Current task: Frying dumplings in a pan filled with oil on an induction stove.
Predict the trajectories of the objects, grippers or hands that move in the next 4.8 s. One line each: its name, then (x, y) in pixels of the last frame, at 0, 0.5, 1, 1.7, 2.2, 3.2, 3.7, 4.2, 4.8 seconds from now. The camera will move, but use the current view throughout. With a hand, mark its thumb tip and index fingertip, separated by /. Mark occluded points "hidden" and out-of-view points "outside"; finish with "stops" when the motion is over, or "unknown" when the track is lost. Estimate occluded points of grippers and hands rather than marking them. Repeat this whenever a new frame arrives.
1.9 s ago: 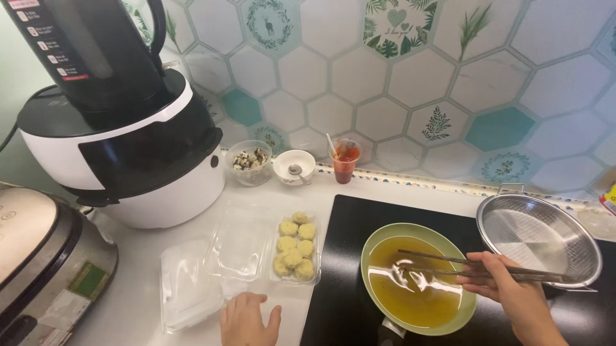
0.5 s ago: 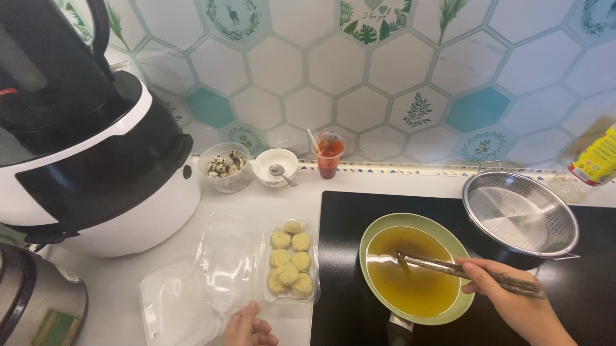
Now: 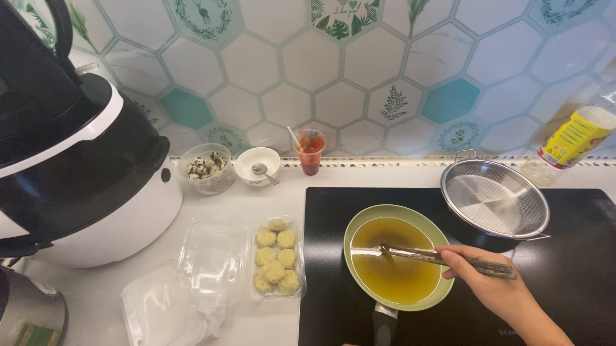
pair of long dark chopsticks: (448, 259) (450, 262) (452, 261) (456, 264) (463, 271) (471, 271) (454, 270) stops
right hand: (444, 254)/(440, 251) (451, 256)/(441, 252) (450, 253)/(443, 252) (454, 257)/(447, 252) (463, 266)/(455, 260) (471, 265)/(462, 257) (459, 263)/(450, 258) stops

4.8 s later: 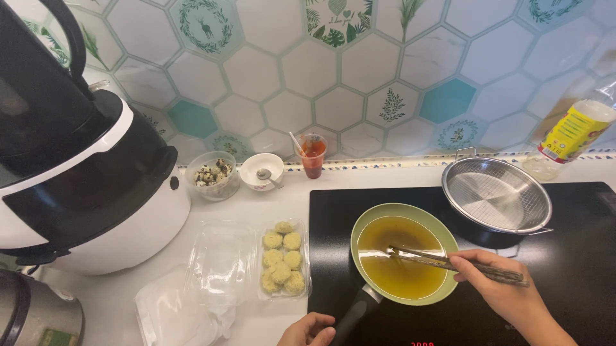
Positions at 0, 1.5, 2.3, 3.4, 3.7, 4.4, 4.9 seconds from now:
pair of long dark chopsticks: (456, 265) (468, 276) (468, 275) (479, 268) (475, 269) (450, 261) (450, 265)
left hand: (332, 332)/(331, 324) (279, 301)/(290, 308) (276, 303)/(288, 307) stops
right hand: (453, 261)/(449, 256) (467, 271)/(463, 265) (466, 269)/(462, 262) (480, 262)/(472, 258) (480, 261)/(469, 257) (453, 259)/(443, 253) (453, 263)/(444, 256)

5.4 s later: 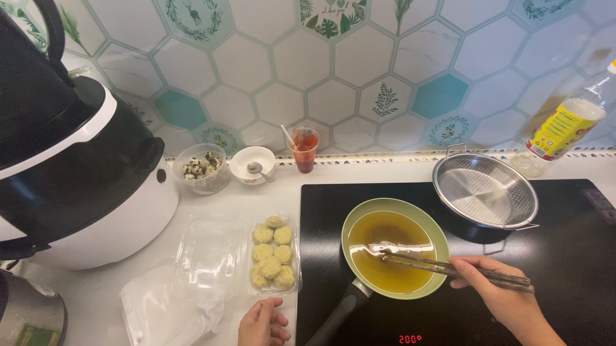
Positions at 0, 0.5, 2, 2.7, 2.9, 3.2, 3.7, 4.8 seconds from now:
pair of long dark chopsticks: (456, 271) (461, 276) (466, 276) (465, 275) (466, 274) (467, 276) (480, 248) (299, 223)
left hand: (270, 301)/(281, 304) (271, 302)/(281, 304) (340, 337)/(331, 311) (329, 326)/(328, 300) (329, 325)/(327, 300) (320, 312)/(325, 307) (259, 301)/(270, 306) (259, 296)/(272, 301)
right hand: (457, 263)/(452, 262) (464, 269)/(457, 266) (467, 270)/(461, 267) (466, 268)/(461, 266) (466, 268)/(461, 266) (465, 267)/(459, 264) (514, 232)/(489, 243) (290, 226)/(288, 218)

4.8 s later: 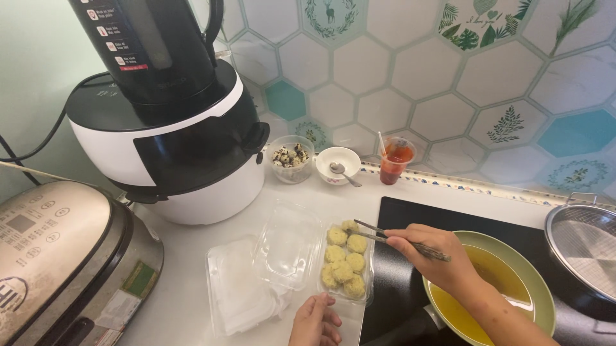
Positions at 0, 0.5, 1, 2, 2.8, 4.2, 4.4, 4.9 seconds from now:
pair of long dark chopsticks: (400, 241) (484, 246) (560, 315) (404, 289) (583, 329) (423, 303) (465, 300) outside
round yellow dumpling: (349, 227) (383, 224) (446, 279) stops
round yellow dumpling: (342, 272) (342, 272) (342, 272) (340, 271) (478, 269) (468, 272) stops
round yellow dumpling: (354, 285) (354, 285) (354, 285) (354, 285) (354, 285) (350, 281) (373, 262) (480, 300)
right hand: (391, 241)/(388, 232) (511, 232)/(481, 241) (592, 301)/(563, 308) (411, 282)/(396, 288) outside/(583, 323) (447, 283)/(419, 300) (514, 286)/(465, 298) outside

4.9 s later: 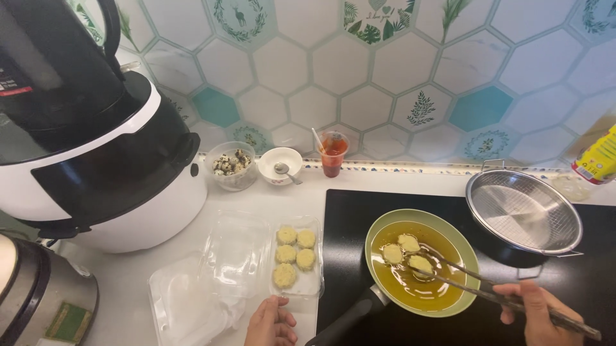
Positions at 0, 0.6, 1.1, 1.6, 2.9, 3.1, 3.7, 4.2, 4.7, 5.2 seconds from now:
pair of long dark chopsticks: (502, 297) (362, 270) (346, 257) (390, 254) (345, 275) (347, 260) (323, 256) (376, 249) (488, 322) (522, 270)
round yellow dumpling: (305, 259) (305, 259) (304, 257) (315, 248) (430, 244) stops
round yellow dumpling: (286, 254) (286, 254) (286, 254) (286, 254) (286, 254) (286, 254) (284, 254) (305, 236) (405, 282) (404, 273)
left hand: (272, 298)/(285, 303) (275, 296)/(289, 301) (274, 296)/(288, 300) (275, 297)/(289, 302) (274, 299)/(289, 302) (275, 300)/(289, 303) (275, 299)/(289, 302) (273, 295)/(288, 302) (299, 301)/(311, 319) (266, 291)/(258, 294)
right hand: (525, 280)/(502, 294) (369, 257)/(357, 271) (343, 242)/(340, 256) (418, 227)/(391, 249) (346, 276)/(344, 271) (345, 262)/(342, 252) (321, 256)/(319, 253) (395, 242)/(381, 244) (490, 318)/(481, 311) (535, 269)/(524, 267)

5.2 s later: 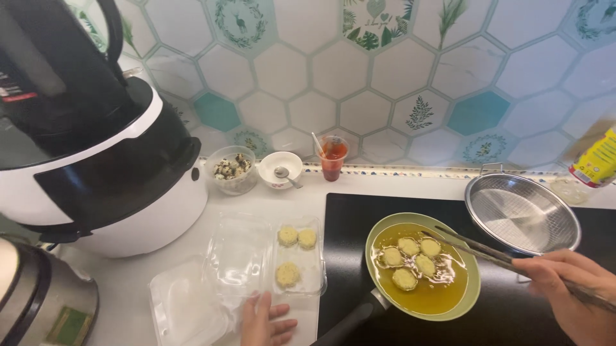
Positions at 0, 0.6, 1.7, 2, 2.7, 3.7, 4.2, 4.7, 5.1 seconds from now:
pair of long dark chopsticks: (520, 268) (388, 226) (378, 225) (322, 218) (301, 205) (250, 271) (352, 240) (349, 237) (356, 250)
clear clamshell box of dumplings: (297, 255) (305, 245) (296, 246) (300, 247) (260, 226) (211, 222) (192, 255) (192, 268) (192, 268)
closed plastic box with white lining: (187, 303) (187, 303) (187, 303) (187, 303) (187, 303) (206, 307) (269, 252) (254, 258) (267, 256)
crumpled white paper sheet: (228, 303) (243, 296) (295, 236) (302, 239) (256, 220) (205, 216) (186, 246) (195, 263) (195, 263)
left hand: (266, 291)/(259, 296) (283, 270)/(279, 273) (277, 236)/(258, 217) (234, 231)/(220, 220) (293, 262)/(273, 218) (221, 249)/(223, 218) (218, 280)/(208, 247) (287, 271)/(255, 235) (298, 265)/(264, 229)
right hand: (532, 266)/(521, 264) (362, 241)/(354, 232) (317, 225)/(329, 222) (323, 235)/(332, 235) (296, 214)/(303, 222) (232, 300)/(238, 277) (291, 257)/(307, 243) (299, 253)/(298, 235) (298, 255)/(305, 250)

